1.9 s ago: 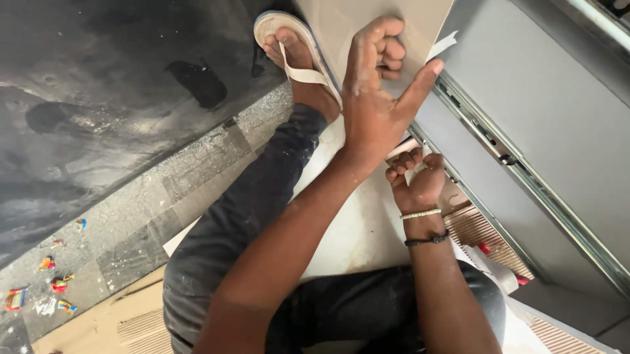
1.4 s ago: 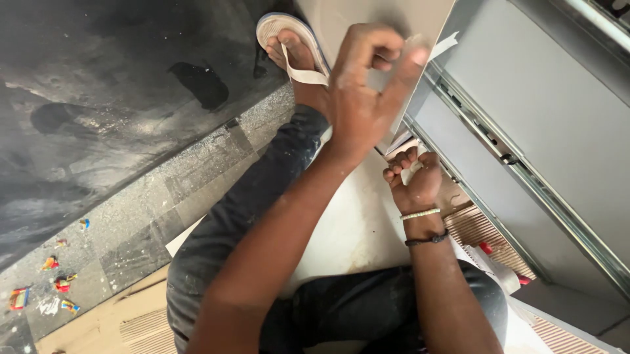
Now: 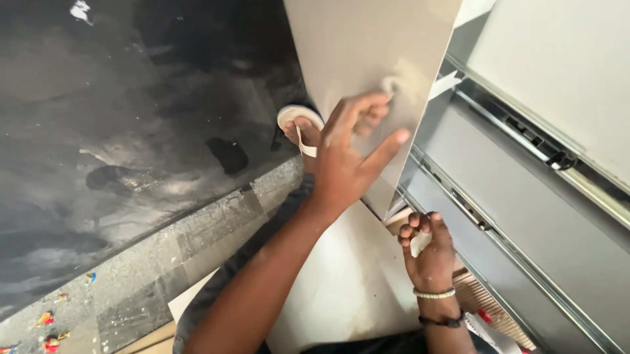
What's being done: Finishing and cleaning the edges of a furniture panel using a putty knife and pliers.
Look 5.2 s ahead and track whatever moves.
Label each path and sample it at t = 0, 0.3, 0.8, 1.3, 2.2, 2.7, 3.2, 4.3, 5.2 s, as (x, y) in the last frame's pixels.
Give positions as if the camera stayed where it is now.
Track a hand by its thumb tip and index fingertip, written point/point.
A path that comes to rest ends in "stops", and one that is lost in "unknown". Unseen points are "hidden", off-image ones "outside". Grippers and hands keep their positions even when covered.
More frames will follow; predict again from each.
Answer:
crumpled wad of masking tape: (420, 243) (432, 229) (419, 239) (406, 240) (429, 242) (409, 243) (409, 243) (422, 231) (407, 238)
masking tape strip: (392, 86) (431, 211) hidden hidden hidden hidden hidden hidden hidden
masking tape strip: (436, 88) (436, 88) (436, 88) (436, 88) (434, 256) hidden hidden hidden hidden
masking tape strip: (471, 11) (471, 11) (471, 11) (471, 11) (471, 11) (471, 11) (471, 11) (443, 221) hidden
left hand: (408, 136)/(392, 110) (435, 240)/(411, 229) (410, 143)/(382, 107) (435, 108)/(395, 55) (417, 253)/(410, 248) (450, 92)/(403, 11) (478, 48)/outside (410, 249)/(400, 243) outside
right hand: (438, 216)/(427, 228) (450, 210)/(426, 206) (434, 211)/(421, 219) (419, 211)/(409, 222) (463, 235)/(417, 212) (417, 214)/(404, 220) (411, 213)/(403, 219) (435, 213)/(412, 208) (407, 221)/(402, 215)

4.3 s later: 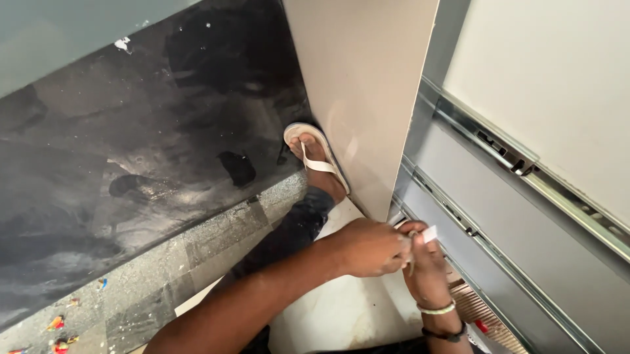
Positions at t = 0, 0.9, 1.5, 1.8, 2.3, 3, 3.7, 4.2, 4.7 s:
crumpled wad of masking tape: (413, 250) (403, 261) (405, 257) (409, 267) (385, 265) (380, 322) (375, 346) outside outside
left hand: (402, 266)/(393, 261) outside/(424, 8) (508, 159)/(491, 152) (401, 274)/(396, 269) (340, 259)/(341, 259) (380, 299)/(383, 309) (384, 341)/(377, 311) (387, 353)/(382, 321) outside/(370, 324)
right hand: (426, 234)/(405, 229) (402, 243)/(397, 237) (405, 240)/(400, 237) (419, 240)/(399, 231) (387, 243)/(367, 253) outside (531, 351)/(534, 347) outside outside

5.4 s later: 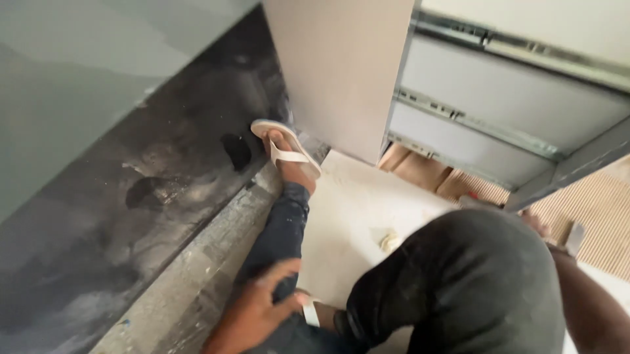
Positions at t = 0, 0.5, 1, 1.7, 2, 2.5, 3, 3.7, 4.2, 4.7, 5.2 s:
small hand plane with red knob: hidden (517, 253) (514, 297) (403, 200) stops
small masking tape scrap: hidden hidden hidden hidden hidden hidden hidden (396, 162) (389, 158) (382, 153) (374, 147)
left hand: (306, 295)/(300, 259) (331, 285)/(322, 257) (358, 182)/(347, 172) (367, 165)/(355, 158) (364, 166)/(352, 158) (357, 159)/(351, 157) (364, 162)/(363, 164) (387, 166)/(384, 175) (372, 173)/(358, 175) (368, 157)/(359, 162) (378, 126)/(361, 135)
right hand: (503, 191)/(511, 180) (524, 264)/(532, 264) (548, 328)/(537, 307) (409, 205)/(402, 198) stops

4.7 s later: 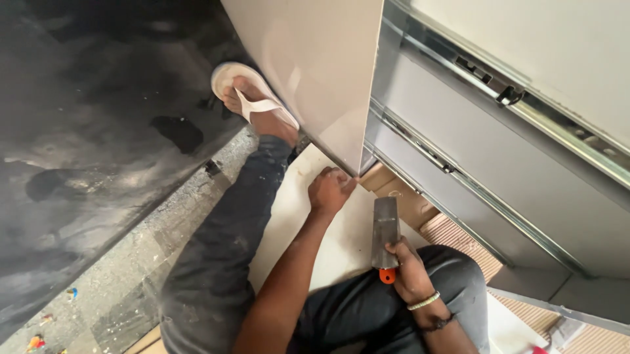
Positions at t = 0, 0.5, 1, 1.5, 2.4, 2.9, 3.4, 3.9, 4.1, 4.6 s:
small hand plane with red knob: (386, 235) (383, 240) (384, 243) (375, 159) (378, 120) (389, 171) (381, 143) (366, 130) (358, 128) (362, 105)
small masking tape scrap: (369, 191) (357, 190) (351, 179) (336, 173) (327, 140) (300, 169) (274, 199) stops
left hand: (355, 178)/(344, 180) (367, 158)/(345, 162) (368, 130)/(341, 142) (343, 149)/(333, 153) (337, 148)/(328, 153) (328, 180)/(329, 172) (362, 199)/(369, 189) (347, 156)/(367, 144) (341, 156)/(367, 148) (352, 139)/(378, 130)
right hand: (390, 245)/(382, 236) (388, 250)/(380, 241) (400, 242)/(383, 241) (353, 176)/(375, 171) (354, 146)/(375, 139) (378, 189)/(391, 184) (352, 168)/(368, 155) (336, 155)/(355, 135) (339, 150)/(349, 139) (343, 109)/(352, 100)

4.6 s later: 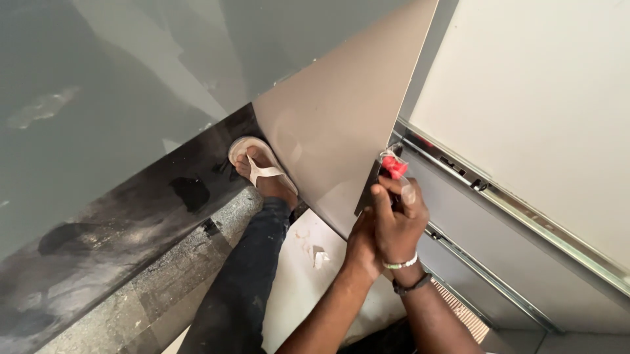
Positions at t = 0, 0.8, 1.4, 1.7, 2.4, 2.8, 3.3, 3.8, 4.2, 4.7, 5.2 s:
small hand plane with red knob: (384, 184) (414, 84) (427, 3) (426, 3) (440, 21) (414, 96) (430, 26) outside (403, 118) outside (410, 96)
left hand: (370, 208)/(390, 203) (388, 136)/(416, 128) (408, 71)/(432, 71) (404, 76)/(431, 70) (407, 92)/(444, 73) (392, 143)/(417, 131) (404, 100)/(433, 83) (409, 74)/(441, 56) (384, 155)/(407, 147) (408, 52)/(438, 39) (385, 145)/(412, 138)
right hand: (375, 187)/(382, 181) (415, 74)/(422, 70) outside outside outside/(452, 2) (418, 83)/(422, 83) (441, 5)/(444, 8) outside (408, 109)/(413, 107) outside (414, 83)/(417, 84)

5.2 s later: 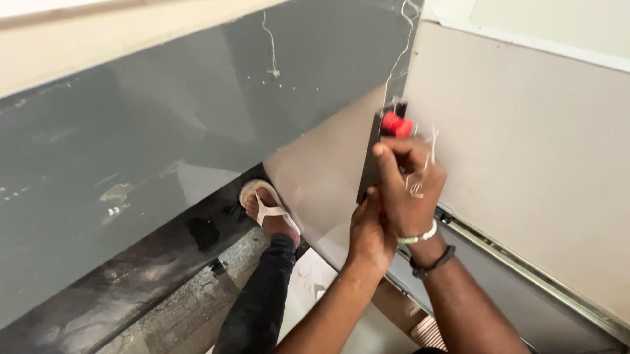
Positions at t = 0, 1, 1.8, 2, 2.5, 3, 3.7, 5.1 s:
small hand plane with red knob: (382, 152) (382, 82) (365, 207) (364, 209) (371, 208) (378, 190) (395, 95) (311, 306)
left hand: (367, 191)/(390, 184) (364, 144)/(393, 124) (346, 238)/(367, 231) (344, 239)/(367, 232) (351, 234)/(369, 232) (359, 216)/(379, 214) (373, 147)/(401, 136) (305, 317)/(304, 332)
right hand: (379, 148)/(383, 147) (390, 62)/(393, 62) (574, 69)/(622, 44) (614, 50)/outside (440, 205)/(443, 186) (369, 206)/(377, 198) (388, 116)/(401, 101) outside

